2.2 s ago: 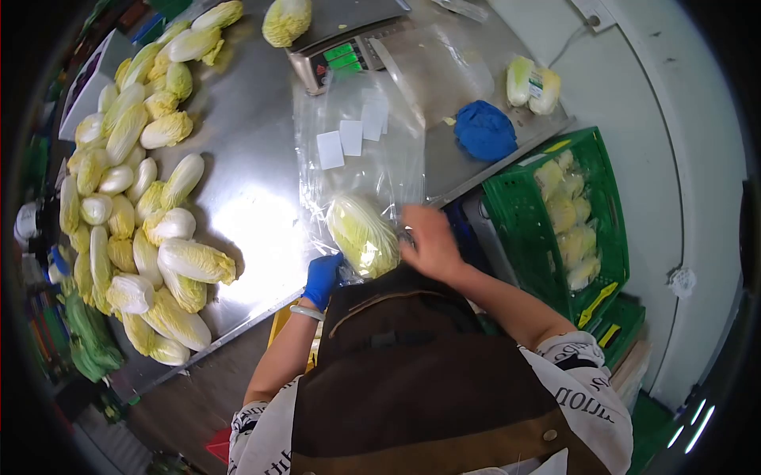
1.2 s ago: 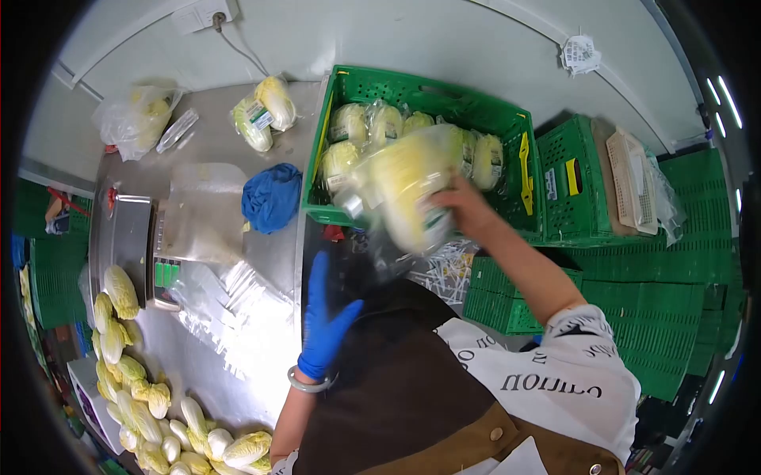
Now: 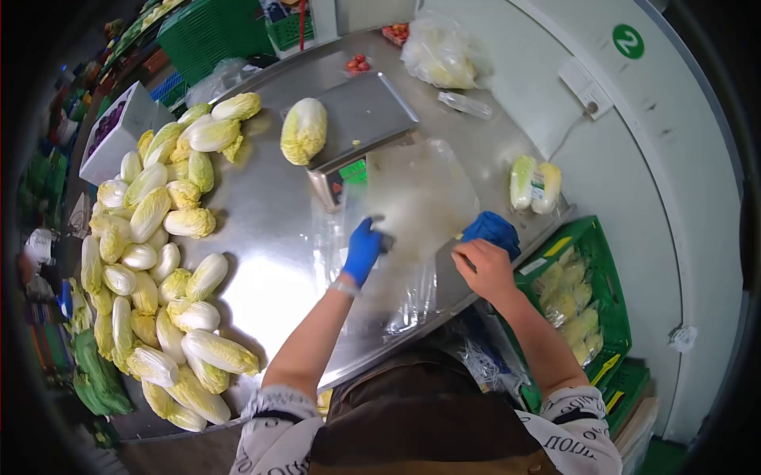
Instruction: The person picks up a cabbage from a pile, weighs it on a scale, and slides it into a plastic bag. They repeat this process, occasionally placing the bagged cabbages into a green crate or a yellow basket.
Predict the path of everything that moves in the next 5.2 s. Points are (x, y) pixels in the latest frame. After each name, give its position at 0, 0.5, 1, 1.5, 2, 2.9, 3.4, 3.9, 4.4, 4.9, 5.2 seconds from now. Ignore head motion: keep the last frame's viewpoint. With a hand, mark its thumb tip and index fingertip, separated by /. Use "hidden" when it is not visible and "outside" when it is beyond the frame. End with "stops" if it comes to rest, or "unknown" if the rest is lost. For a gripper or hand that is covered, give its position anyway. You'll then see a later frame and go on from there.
pale yellow napa cabbage: (303, 131) (302, 130) (357, 287) (372, 297) (374, 295) (454, 342) (430, 341) (415, 310) (381, 333) (375, 331) (371, 334)
translucent plastic sheet: (416, 202) (363, 291) (356, 290) (374, 283) (366, 289) (444, 336) (424, 338) (406, 303) (386, 314) (538, 156) (424, 191)
clear plastic bag with label: hidden hidden hidden hidden (375, 247) (355, 266) (377, 277) (411, 291) (375, 332) (371, 335) (370, 338)
left hand: (380, 234)/(382, 218) (321, 321)/(316, 314) (313, 322)/(314, 299) (335, 304)/(341, 296) (357, 303)/(346, 292) (381, 298)/(381, 288) (398, 290)/(401, 287) (404, 338)/(416, 331) (351, 341)/(366, 354) (342, 337)/(361, 350) (338, 338)/(360, 344)
right hand: (457, 257)/(460, 251) (290, 124)/(323, 116) (356, 296)/(368, 258) (387, 273)/(389, 272) (368, 292)/(381, 279) (470, 335)/(454, 323) (436, 319)/(424, 329) (422, 304)/(419, 294) (374, 370)/(374, 358) (623, 357)/(622, 342) (403, 333)/(401, 310)

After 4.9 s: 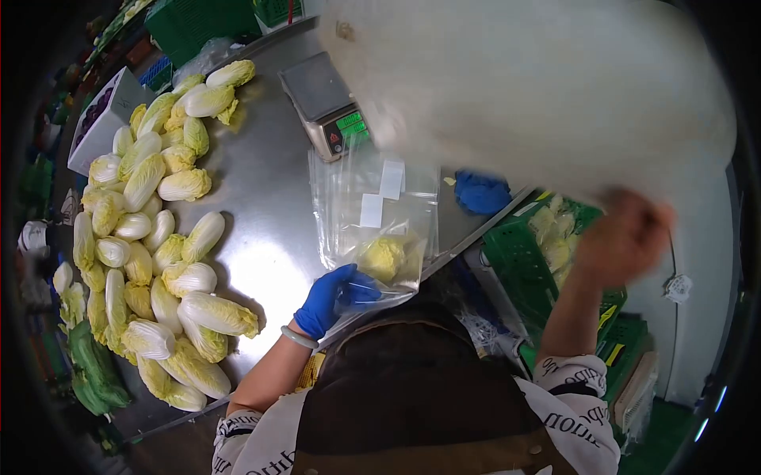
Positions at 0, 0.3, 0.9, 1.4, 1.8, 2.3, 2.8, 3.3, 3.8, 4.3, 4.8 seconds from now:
pale yellow napa cabbage: (383, 258) (378, 262) (388, 286) (390, 293) (389, 294) (382, 285) (387, 289) (380, 288) (397, 269) (553, 271) (578, 327)
translucent plastic sheet: (523, 95) (416, 143) stops
clear plastic bag with label: (378, 264) (377, 269) (396, 303) (398, 311) (396, 311) (391, 302) (390, 296) (382, 288) (397, 269) (544, 267) (584, 326)
left hand: (349, 266)/(369, 279) (345, 268)/(367, 274) (380, 349)/(389, 346) (386, 354)/(394, 350) (384, 353)/(390, 345) (367, 355)/(374, 348) (371, 351)/(374, 340) (352, 312)/(360, 318) (350, 287)/(335, 263) (534, 293)/(524, 265) (494, 279)/(494, 282)
right hand: (630, 200)/(624, 183) (410, 258)/(406, 236) (452, 317)/(442, 310) (429, 370)/(429, 363) (424, 376)/(425, 368) (515, 344)/(507, 337) (440, 300)/(442, 299) (425, 272)/(424, 275) (394, 300)/(388, 273) (560, 285)/(553, 262) (588, 328)/(584, 326)

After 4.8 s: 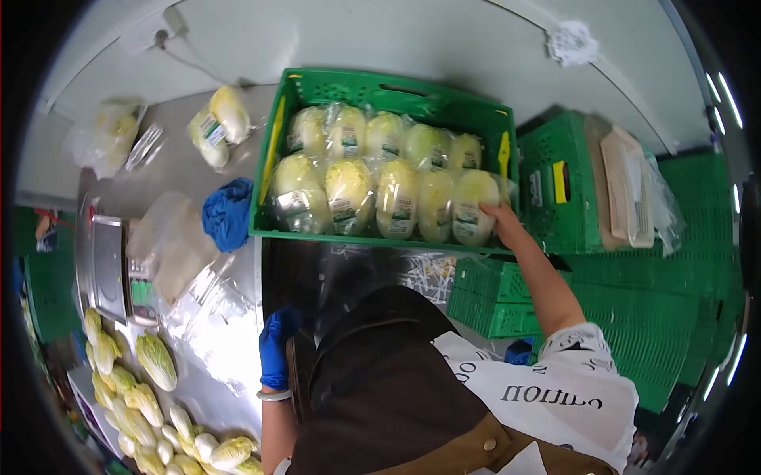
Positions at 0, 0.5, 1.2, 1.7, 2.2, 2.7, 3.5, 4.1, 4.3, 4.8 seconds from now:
pale yellow napa cabbage: (474, 208) (432, 203) hidden hidden hidden hidden hidden hidden hidden hidden
translucent plastic sheet: (172, 243) (172, 243) (178, 324) (209, 367) stops
clear plastic bag with label: (474, 208) (432, 203) hidden hidden hidden hidden hidden hidden hidden hidden
small white-green napa cabbage: (182, 424) (182, 424) (182, 424) (138, 409) (102, 292) (106, 291) (106, 291) (106, 291) (103, 296) (198, 353)
leafy pale green napa cabbage: (104, 354) (104, 354) (104, 354) (104, 354) (104, 354) (117, 394) (200, 373) (206, 425) (192, 415) (202, 381)
left hand: (277, 319)/(288, 310) (242, 355)/(229, 349) (190, 422)/(168, 425) (132, 416)/(130, 407) (125, 376)/(111, 378) (126, 404)/(117, 411) outside (210, 440)/(208, 421) (191, 425)/(190, 411) (196, 381)/(197, 379)
right hand: (482, 204)/(482, 197) (432, 178)/(428, 153) (190, 392)/(189, 381) (156, 422)/(130, 397) (112, 299)/(95, 279) (127, 388)/(120, 374) (183, 377)/(202, 377) (170, 421)/(154, 407) (112, 321)/(89, 308) (196, 368)/(176, 341)

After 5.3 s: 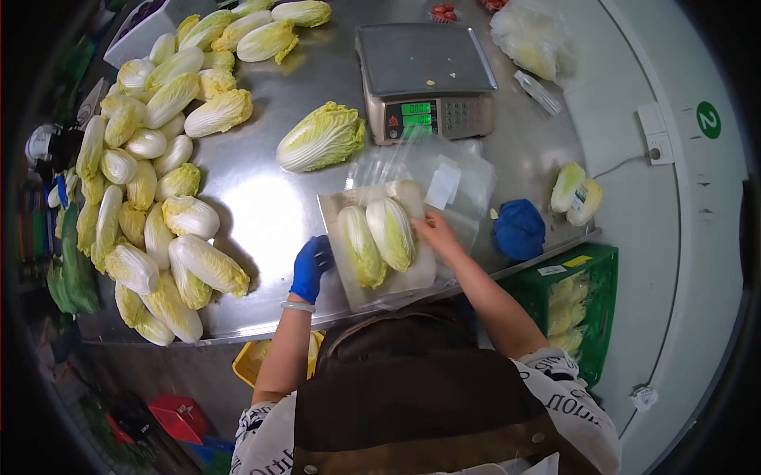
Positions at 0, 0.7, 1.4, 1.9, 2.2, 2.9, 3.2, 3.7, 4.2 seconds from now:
translucent plastic sheet: (378, 243) (462, 305) (469, 330) (465, 334) (455, 312) (399, 277) (393, 279) (412, 285) (499, 151)
small white-green napa cabbage: (391, 234) (477, 294) (484, 312) (477, 320) (471, 298) (441, 267) (419, 259) (422, 273) (423, 273)
leafy pale green napa cabbage: (361, 246) (450, 308) (464, 329) (467, 343) (456, 326) (397, 276) (391, 275) (398, 276) (385, 282)
clear plastic bag with label: (434, 202) (434, 202) (433, 222) (494, 269) (517, 271) (458, 244) (437, 287) (423, 306) (406, 306)
left hand: (316, 237)/(329, 238) (423, 308)/(427, 299) (429, 255)/(428, 254) (487, 320)/(490, 311) (487, 324)/(504, 306) (383, 255)/(406, 260) (365, 313)/(380, 315) (374, 325)/(377, 316) (354, 306)/(371, 312)
right hand: (408, 223)/(423, 213) (484, 332)/(483, 274) (487, 333)/(485, 288) (479, 320)/(480, 289) (474, 303)/(479, 261) (471, 276)/(475, 274) (440, 322)/(444, 320) (402, 334)/(411, 318) (505, 259)/(507, 238)

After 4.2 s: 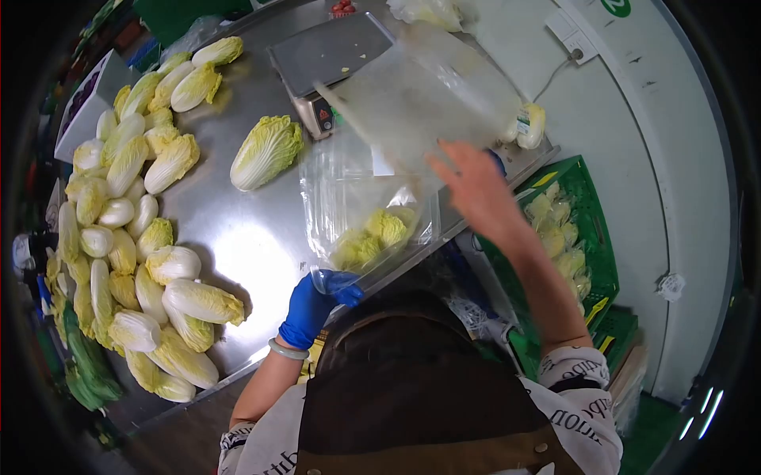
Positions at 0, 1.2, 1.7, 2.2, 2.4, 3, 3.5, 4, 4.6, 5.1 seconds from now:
translucent plastic sheet: (422, 101) (406, 113) stops
small white-green napa cabbage: (388, 227) (395, 255) (394, 255) (395, 254) (396, 256) (393, 256) (386, 267) (381, 270) (380, 270) (372, 274)
leafy pale green napa cabbage: (357, 249) (370, 276) (369, 275) (371, 274) (371, 276) (368, 277) (358, 285) (355, 285) (353, 282) (344, 287)
clear plastic bag with label: (366, 243) (400, 291) (398, 290) (398, 286) (399, 289) (395, 287) (375, 279) (369, 277) (369, 273) (361, 279)
thin adhesive backing strip: hidden hidden hidden hidden (410, 341) (465, 283) (447, 250) hidden hidden hidden
left hand: (331, 277)/(352, 280) (374, 336)/(378, 325) (371, 322)/(383, 318) (386, 354)/(380, 337) (373, 336)/(380, 330) (378, 342)/(387, 324) (329, 295)/(350, 307) (330, 294)/(345, 298) (330, 289)/(342, 299) (323, 296)/(330, 306)
right hand: (452, 179)/(443, 157) (401, 352)/(401, 344) (407, 361)/(394, 358) (384, 358)/(385, 352) (438, 357)/(434, 354) (438, 305)/(427, 298) (442, 257)/(439, 256) (406, 256)/(411, 277) (380, 240)/(386, 237) (472, 286)/(470, 283)

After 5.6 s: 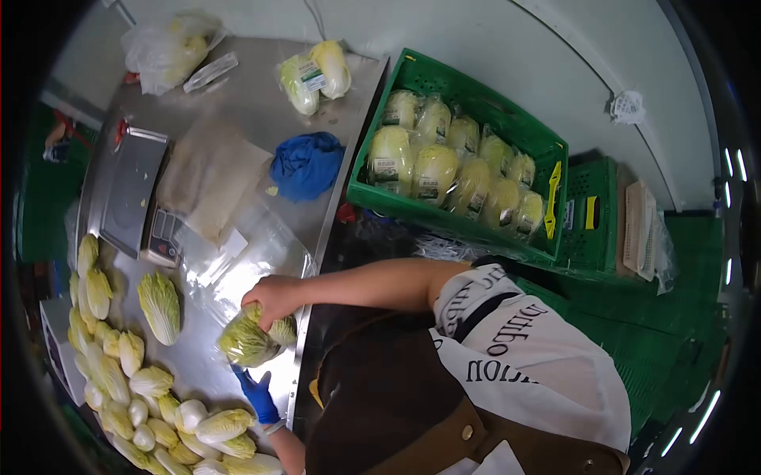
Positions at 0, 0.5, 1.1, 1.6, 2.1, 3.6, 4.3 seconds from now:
translucent plastic sheet: (212, 178) (212, 178) (212, 178) (212, 178) (212, 178) (228, 340) (154, 427)
small white-green napa cabbage: (274, 323) (424, 129) (449, 114) (449, 114) (449, 114) hidden hidden
leafy pale green napa cabbage: (246, 340) (388, 133) (420, 102) (420, 102) (420, 102) hidden hidden
clear plastic bag with label: (258, 332) (407, 131) (433, 107) (433, 107) (433, 107) hidden hidden
labelled bag of two cabbages: (314, 77) (314, 77) (314, 77) (321, 52) (485, 141) hidden hidden
white napa cabbage: (144, 439) (144, 439) (144, 439) (144, 439) (144, 439) (144, 439) (141, 370)
left hand: (265, 377)/(233, 359) (393, 247)/(348, 196) (309, 323)/(304, 313) (323, 324)/(322, 317) (217, 212)/(237, 208) (129, 413)/(127, 411) (122, 419)/(110, 403)
right hand: (268, 329)/(250, 311) (445, 139)/(426, 138) (349, 65)/(367, 53) (356, 48)/(344, 52) (502, 144)/(501, 145) (224, 343)/(217, 332) (141, 401)/(109, 391)

